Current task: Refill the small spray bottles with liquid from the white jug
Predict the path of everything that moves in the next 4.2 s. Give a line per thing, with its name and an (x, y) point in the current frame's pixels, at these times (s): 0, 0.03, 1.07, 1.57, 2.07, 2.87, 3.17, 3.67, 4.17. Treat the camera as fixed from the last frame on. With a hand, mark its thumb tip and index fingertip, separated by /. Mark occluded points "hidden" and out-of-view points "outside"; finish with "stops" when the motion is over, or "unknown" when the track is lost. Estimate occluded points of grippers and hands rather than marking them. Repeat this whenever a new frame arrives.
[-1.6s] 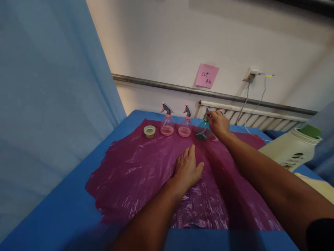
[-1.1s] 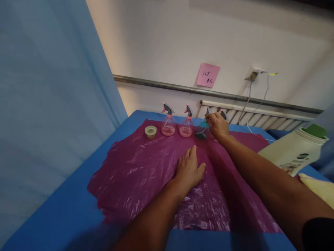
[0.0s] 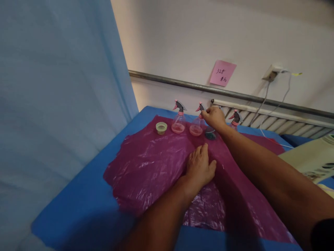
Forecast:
clear pink spray bottle: (197, 127) (197, 127) (225, 156) (220, 155) (220, 154) (223, 158) (220, 156) stops
pink and grey spray head with tube: (201, 109) (201, 108) (227, 136) (223, 138) (226, 144) (230, 143) stops
left hand: (214, 161)/(207, 144) (214, 161)/(207, 144) (222, 166)/(214, 147) (223, 165)/(215, 147) stops
right hand: (203, 112)/(204, 117) (203, 112)/(204, 116) (229, 142)/(229, 147) (222, 146)/(221, 144) (225, 148)/(222, 141) (226, 149)/(231, 136) (237, 145)/(240, 134) (224, 149)/(225, 143) (223, 148)/(222, 141)

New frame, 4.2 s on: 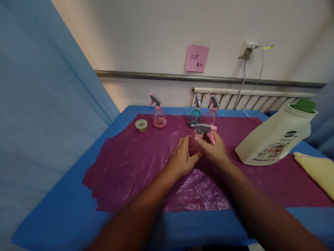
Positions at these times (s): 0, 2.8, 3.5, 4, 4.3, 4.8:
clear pink spray bottle: (195, 146) hidden (192, 143) (193, 145) (192, 144) (181, 137)
pink and grey spray head with tube: (204, 130) (133, 167) stops
white jug with green spout: (275, 138) (275, 138) (263, 137) (264, 137) (253, 133) (243, 131)
left hand: (200, 154)/(194, 139) (200, 156)/(195, 141) (197, 149)/(189, 133) (198, 152)/(188, 134) (197, 151)/(189, 134) (187, 142)/(176, 124)
right hand: (195, 138)/(197, 131) (188, 161)/(178, 156) (290, 134)/(290, 130) (283, 134)/(282, 134) (275, 124)/(273, 125) (264, 121)/(261, 120)

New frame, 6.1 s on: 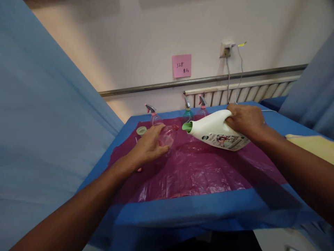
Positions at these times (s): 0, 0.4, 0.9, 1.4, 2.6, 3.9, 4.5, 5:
left hand: (168, 146)/(168, 127) (168, 146)/(171, 127) (167, 149)/(171, 130) (164, 149)/(171, 131) (162, 150)/(171, 132) (161, 143)/(176, 128) stops
right hand: (227, 116)/(227, 114) (225, 116)/(224, 115) (221, 118)/(221, 116) (219, 119)/(219, 117) (214, 120)/(215, 118) (216, 118)/(217, 117) stops

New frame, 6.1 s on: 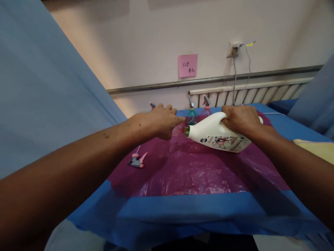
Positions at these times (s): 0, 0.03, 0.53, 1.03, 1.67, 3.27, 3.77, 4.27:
clear pink spray bottle: (178, 130) (179, 130) (181, 128) (183, 124) (185, 117) (194, 140) (193, 141) (191, 143)
pink and grey spray head with tube: (137, 162) (137, 162) (137, 162) (137, 162) (137, 162) (137, 162) (135, 166) (180, 94)
white jug with green spout: (219, 134) (219, 134) (220, 134) (223, 132) (230, 129) (240, 126) stops
left hand: (168, 133)/(183, 122) (168, 133)/(183, 122) (172, 130)/(187, 122) (180, 128)/(190, 122) (180, 121)/(193, 108) (193, 149)/(188, 136) (195, 151)/(186, 133) (193, 150)/(185, 133)
right hand: (223, 118)/(224, 117) (223, 118)/(224, 117) (224, 117)/(226, 116) (228, 115)/(228, 115) (237, 114)/(239, 113) unknown

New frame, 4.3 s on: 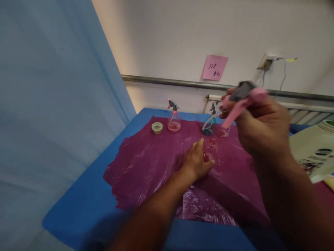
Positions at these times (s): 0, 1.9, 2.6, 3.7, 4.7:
pink and grey spray head with tube: (243, 96) (215, 138) (215, 134) (213, 133) (212, 132)
right hand: (224, 107)/(225, 101) (213, 141)/(214, 139) (210, 140)/(215, 132) (208, 139)/(213, 136) (208, 140)/(216, 129)

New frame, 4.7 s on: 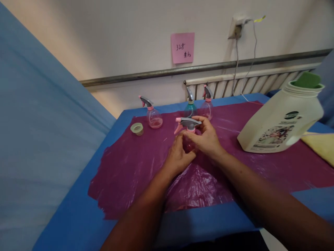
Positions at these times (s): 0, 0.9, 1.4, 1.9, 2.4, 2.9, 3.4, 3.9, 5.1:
clear pink spray bottle: (189, 143) (188, 143) (192, 143) (189, 145) (168, 122) (169, 119) stops
pink and grey spray head with tube: (187, 124) (187, 123) (189, 123) (186, 125) (169, 98) stops
clear pink spray bottle: (154, 116) (154, 116) (154, 116) (154, 116) (154, 116) (154, 116) (154, 120) (174, 130) (190, 138)
right hand: (185, 133)/(192, 119) (190, 135)/(187, 130) (190, 137)/(190, 122) (191, 128)/(190, 128) (173, 102)/(177, 106) (168, 98)/(174, 94) (149, 107)/(154, 111) (169, 113)/(175, 119) (188, 137)/(190, 120)

